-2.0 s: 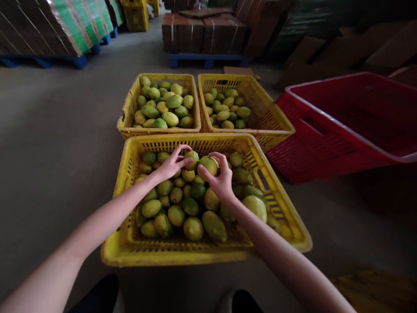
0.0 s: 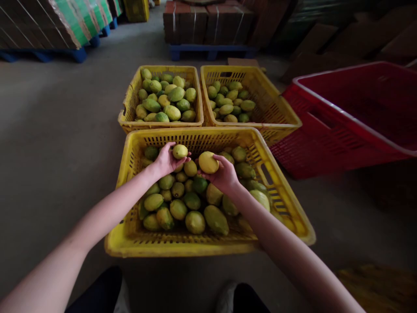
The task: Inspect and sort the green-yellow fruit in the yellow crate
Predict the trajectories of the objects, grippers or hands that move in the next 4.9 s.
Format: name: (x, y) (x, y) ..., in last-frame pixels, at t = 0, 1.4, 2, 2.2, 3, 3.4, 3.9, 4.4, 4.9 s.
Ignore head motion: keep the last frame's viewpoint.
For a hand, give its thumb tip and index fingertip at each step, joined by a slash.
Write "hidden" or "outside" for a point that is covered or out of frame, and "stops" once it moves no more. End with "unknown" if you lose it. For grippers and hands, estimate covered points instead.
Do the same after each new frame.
small yellow-green lemon: (180, 151) (185, 147) (186, 151) (185, 150) (188, 146) (178, 146) (170, 153) (171, 152) (179, 156)
plump yellow lemon with green patch: (208, 162) (209, 159) (208, 160) (207, 160) (205, 158) (207, 163) (214, 166) (213, 166) (218, 165)
left hand: (177, 143)/(187, 146) (190, 158)/(190, 137) (188, 162)/(192, 142) (186, 161)/(191, 142) (192, 158)/(187, 139) (186, 146)/(184, 139) (171, 142)/(174, 142) (168, 148)/(174, 142) (178, 146)/(188, 148)
right hand: (211, 155)/(204, 155) (196, 169)/(213, 149) (196, 168)/(210, 149) (196, 169)/(208, 149) (202, 166)/(204, 154) (205, 165)/(205, 155) (214, 151)/(207, 157) (214, 155)/(208, 156) (220, 153)/(213, 155)

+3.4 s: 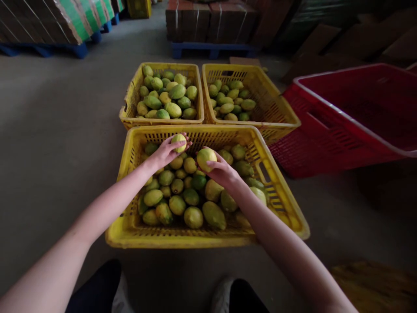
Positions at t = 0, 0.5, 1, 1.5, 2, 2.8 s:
small yellow-green lemon: (179, 143) (171, 150) (171, 149) (179, 152) (181, 150) (178, 155)
plump yellow lemon with green patch: (207, 159) (213, 163) (213, 163) (217, 162) (214, 159) (215, 167)
left hand: (187, 142)/(185, 136) (172, 138)/(174, 139) (168, 144)/(174, 139) (178, 143)/(188, 144) (181, 143)/(193, 143) (182, 139)/(186, 143)
right hand: (205, 161)/(205, 151) (214, 148)/(207, 153) (213, 152)/(208, 153) (220, 150)/(213, 152) stops

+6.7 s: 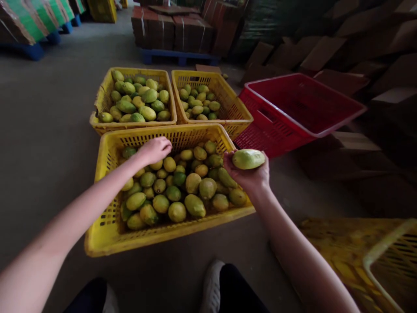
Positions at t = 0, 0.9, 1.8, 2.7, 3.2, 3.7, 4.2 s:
large oblong green lemon: (248, 159) (237, 166) (168, 149) (168, 151) (170, 151) (173, 148) hidden
round yellow lemon: (201, 171) hidden (156, 155) (159, 156) (159, 151) (161, 147) (162, 145)
right hand: (263, 146)/(238, 150) (241, 156)/(232, 158) (177, 135)/(171, 143) (180, 139)/(176, 149) (172, 145)/(173, 142) (174, 143)/(176, 140) unknown

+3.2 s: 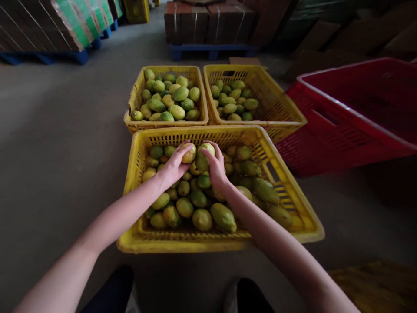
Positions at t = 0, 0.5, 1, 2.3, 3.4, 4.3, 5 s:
large oblong green lemon: (205, 156) (208, 154) hidden (189, 164) (206, 155) (208, 149) (207, 157)
round yellow lemon: (188, 153) (190, 150) (192, 147) (181, 148) (182, 147) (187, 147) (179, 148)
left hand: (192, 145)/(191, 139) (193, 147)/(194, 136) (191, 141)/(195, 135) (174, 136)/(180, 141) (179, 140)/(185, 138) (197, 160)/(193, 138) (175, 138)/(186, 138)

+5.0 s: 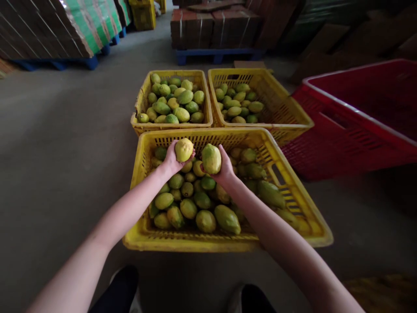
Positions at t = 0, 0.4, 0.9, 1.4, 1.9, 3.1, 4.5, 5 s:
round yellow lemon: (184, 150) (182, 150) (185, 156) (185, 150) (190, 152) (188, 157) (185, 157) (184, 156)
left hand: (180, 139)/(191, 140) (179, 138)/(187, 141) (186, 143)/(194, 143) (181, 141)/(188, 138) (183, 144)/(197, 148) (185, 145)/(193, 145) (180, 149)/(185, 148) (180, 147)/(188, 148)
right hand: (218, 143)/(208, 150) (217, 144)/(207, 150) (215, 144)/(203, 149) (212, 148)/(205, 150) (212, 152)/(205, 152) (209, 145)/(203, 153) (209, 155)/(206, 155) (212, 154)/(209, 154)

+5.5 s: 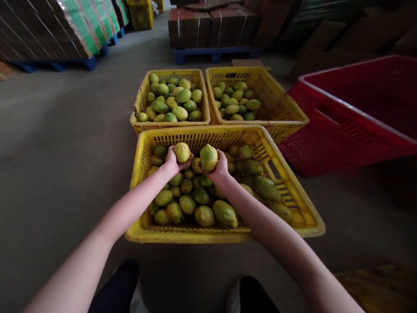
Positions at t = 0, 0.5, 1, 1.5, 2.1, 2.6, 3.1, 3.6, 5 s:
large oblong green lemon: (209, 158) (211, 158) (211, 158) (210, 160) (212, 159) (211, 157) (208, 159) (202, 166) (208, 161)
round yellow lemon: (182, 152) (186, 156) (182, 150) (185, 151) (184, 151) (181, 149) (181, 151) (184, 155) (193, 154)
left hand: (175, 146)/(185, 144) (180, 148)/(190, 149) (176, 144)/(185, 143) (179, 147)/(190, 145) (179, 143)/(188, 143) (175, 145)/(183, 140) (178, 142)/(186, 139) (182, 141)/(189, 139) (190, 147)/(196, 147)

